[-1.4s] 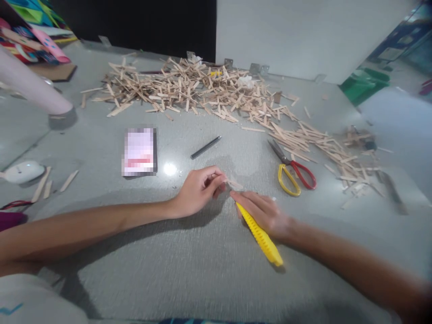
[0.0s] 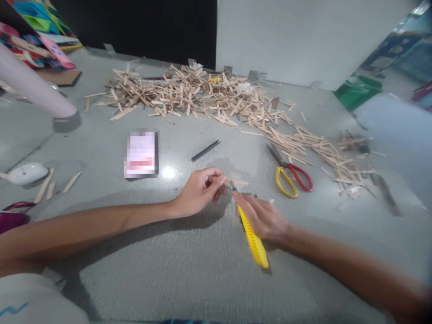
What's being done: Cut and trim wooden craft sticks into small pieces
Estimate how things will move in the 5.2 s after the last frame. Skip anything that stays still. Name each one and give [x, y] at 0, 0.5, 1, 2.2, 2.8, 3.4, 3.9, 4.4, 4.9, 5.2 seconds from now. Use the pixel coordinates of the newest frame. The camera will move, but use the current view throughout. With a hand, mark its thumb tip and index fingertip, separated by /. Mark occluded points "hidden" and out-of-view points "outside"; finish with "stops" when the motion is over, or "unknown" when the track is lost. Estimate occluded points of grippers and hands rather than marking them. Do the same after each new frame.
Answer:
yellow utility knife: [251, 232] [251, 213] [244, 211] stops
red and yellow handled scissors: [286, 167] [286, 167] [282, 164] [311, 247] [290, 244] [291, 252] [282, 244] [278, 237] [285, 228] [287, 218]
wooden craft stick: [235, 182] [226, 170] [229, 165] [223, 133] [226, 143] [229, 145] [226, 147] [226, 147] [232, 143] [226, 141]
left hand: [229, 176]/[224, 189] [222, 161]/[218, 172] [225, 162]/[213, 168] [230, 156]/[232, 144] [229, 167]/[234, 149] [233, 171]/[232, 154] [235, 172]/[232, 156] [235, 172]/[230, 158] [232, 168]/[235, 154] [226, 160]/[231, 148]
right hand: [241, 209]/[230, 192] [248, 194]/[236, 183] [284, 178]/[278, 173] [333, 251]/[269, 232] [295, 237]/[279, 259] [271, 239]/[289, 272] [259, 232]/[281, 267] [251, 228]/[275, 261] [267, 211]/[292, 255] [273, 199]/[292, 243]

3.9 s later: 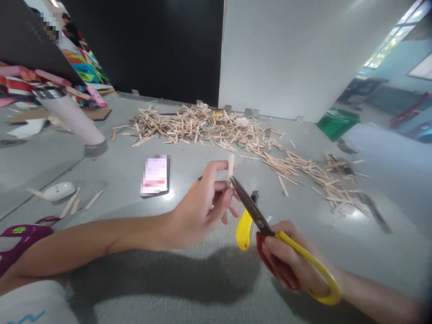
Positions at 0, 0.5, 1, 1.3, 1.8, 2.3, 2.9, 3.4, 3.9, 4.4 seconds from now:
red and yellow handled scissors: [271, 236] [269, 233] [273, 226] [275, 219] [276, 230] [269, 235] [265, 237] [263, 239] [265, 236] [271, 233]
wooden craft stick: [230, 169] [230, 170] [234, 167] [230, 165] [234, 167] [220, 187] [217, 191] [216, 192] [224, 188] [222, 188]
left hand: [237, 187]/[234, 176] [237, 188]/[233, 177] [234, 185]/[236, 174] [230, 179]/[233, 170] [228, 179]/[232, 179] [226, 180]/[220, 193] [224, 183]/[212, 198] [226, 184]/[216, 196] [231, 175]/[234, 191] [231, 170]/[231, 189]
right hand: [258, 237]/[279, 274] [251, 236]/[274, 269] [263, 221]/[288, 263] [268, 211]/[287, 252] [274, 223]/[277, 263] [262, 247]/[264, 246] [260, 246]/[264, 251] [255, 244]/[277, 265] [253, 240]/[284, 272] [271, 235]/[275, 257]

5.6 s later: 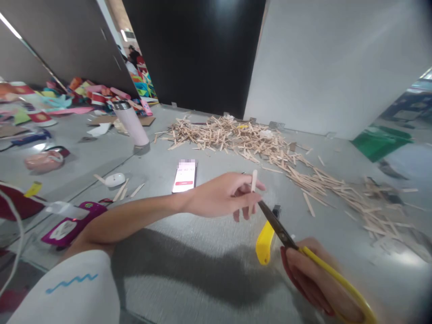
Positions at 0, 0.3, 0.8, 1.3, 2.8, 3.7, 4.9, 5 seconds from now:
red and yellow handled scissors: [293, 247] [292, 248] [290, 248] [289, 250] [288, 246] [288, 248] [273, 244] [274, 245]
wooden craft stick: [254, 182] [254, 184] [253, 187] [250, 190] [253, 185] [256, 184] [258, 189] [257, 188]
left hand: [266, 198]/[268, 195] [257, 208]/[268, 194] [254, 208]/[263, 200] [253, 211]/[260, 203] [242, 192]/[242, 199] [250, 202]/[248, 205] [251, 200]/[244, 207] [252, 200]/[244, 206]
right hand: [282, 245]/[304, 286] [285, 249]/[298, 282] [279, 249]/[300, 285] [276, 252]/[307, 294] [282, 239]/[305, 294] [288, 250]/[294, 283] [268, 243]/[273, 274] [269, 243]/[272, 273]

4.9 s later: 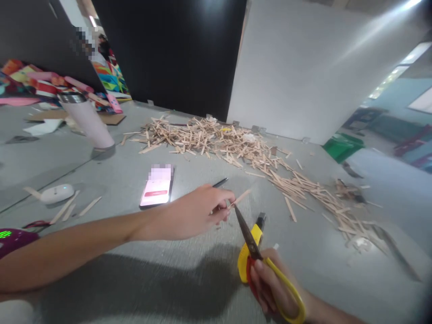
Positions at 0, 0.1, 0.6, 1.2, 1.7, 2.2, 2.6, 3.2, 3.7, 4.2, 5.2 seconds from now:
yellow utility knife: [249, 248] [249, 248] [249, 248] [249, 248] [249, 247] [248, 240] [248, 235] [254, 237] stops
red and yellow handled scissors: [258, 258] [259, 258] [260, 259] [261, 259] [260, 246] [262, 245] [262, 253] [262, 255] [261, 250] [260, 249] [264, 247]
wooden craft stick: [240, 198] [240, 198] [240, 198] [240, 202] [235, 197] [239, 189] [239, 193] [239, 198] [238, 198] [236, 194] [240, 188]
left hand: [233, 211]/[225, 220] [234, 211]/[226, 220] [235, 211]/[229, 219] [231, 211]/[222, 222] [223, 199]/[221, 208] [230, 202]/[230, 208] [232, 208]/[235, 206] [235, 217]/[231, 214] [241, 216]/[240, 202] [232, 209]/[236, 200] [234, 204]/[235, 199]
right hand: [252, 259]/[258, 293] [253, 258]/[257, 292] [262, 267]/[253, 283] [252, 260]/[259, 292] [256, 244]/[276, 292] [267, 241]/[260, 281] [265, 255]/[263, 289] [261, 256]/[263, 292] [257, 248]/[266, 292] [252, 247]/[269, 288] [267, 245]/[259, 282]

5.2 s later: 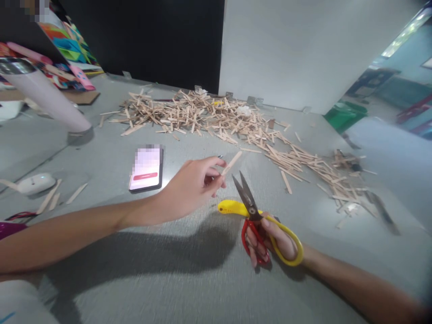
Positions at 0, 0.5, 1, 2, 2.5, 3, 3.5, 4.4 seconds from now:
red and yellow handled scissors: [257, 219] [256, 219] [254, 221] [253, 226] stops
wooden craft stick: [232, 164] [228, 173] [220, 173] [221, 182] [217, 188] [228, 176] [226, 186] [224, 185]
left hand: [225, 180]/[227, 175] [224, 171]/[231, 176] [224, 174]/[222, 175] [224, 175]/[221, 181] [227, 180]/[219, 189] [220, 187]/[220, 193] [216, 197]/[220, 199] [211, 199]/[218, 195]
right hand: [260, 217]/[253, 248] [258, 218]/[253, 248] [254, 221]/[260, 255] [246, 229]/[259, 256] [244, 232]/[261, 257] [252, 229]/[259, 255] [243, 235]/[261, 255] [244, 233]/[261, 255]

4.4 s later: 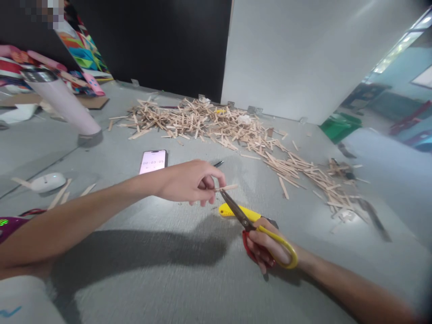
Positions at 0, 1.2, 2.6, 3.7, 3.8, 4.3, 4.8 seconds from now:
red and yellow handled scissors: [252, 229] [253, 224] [252, 226] [250, 225] [249, 225] [251, 222] [260, 224]
wooden craft stick: [226, 188] [226, 179] [227, 179] [227, 185] [227, 186] [223, 149] [238, 177]
left hand: [213, 201]/[220, 197] [226, 195]/[221, 189] [226, 195]/[221, 191] unknown
right hand: [243, 234]/[259, 256] [250, 225]/[259, 255] [246, 226]/[261, 256] [245, 226]/[261, 252] [245, 224]/[261, 251] [247, 223]/[253, 250] [259, 231]/[254, 247]

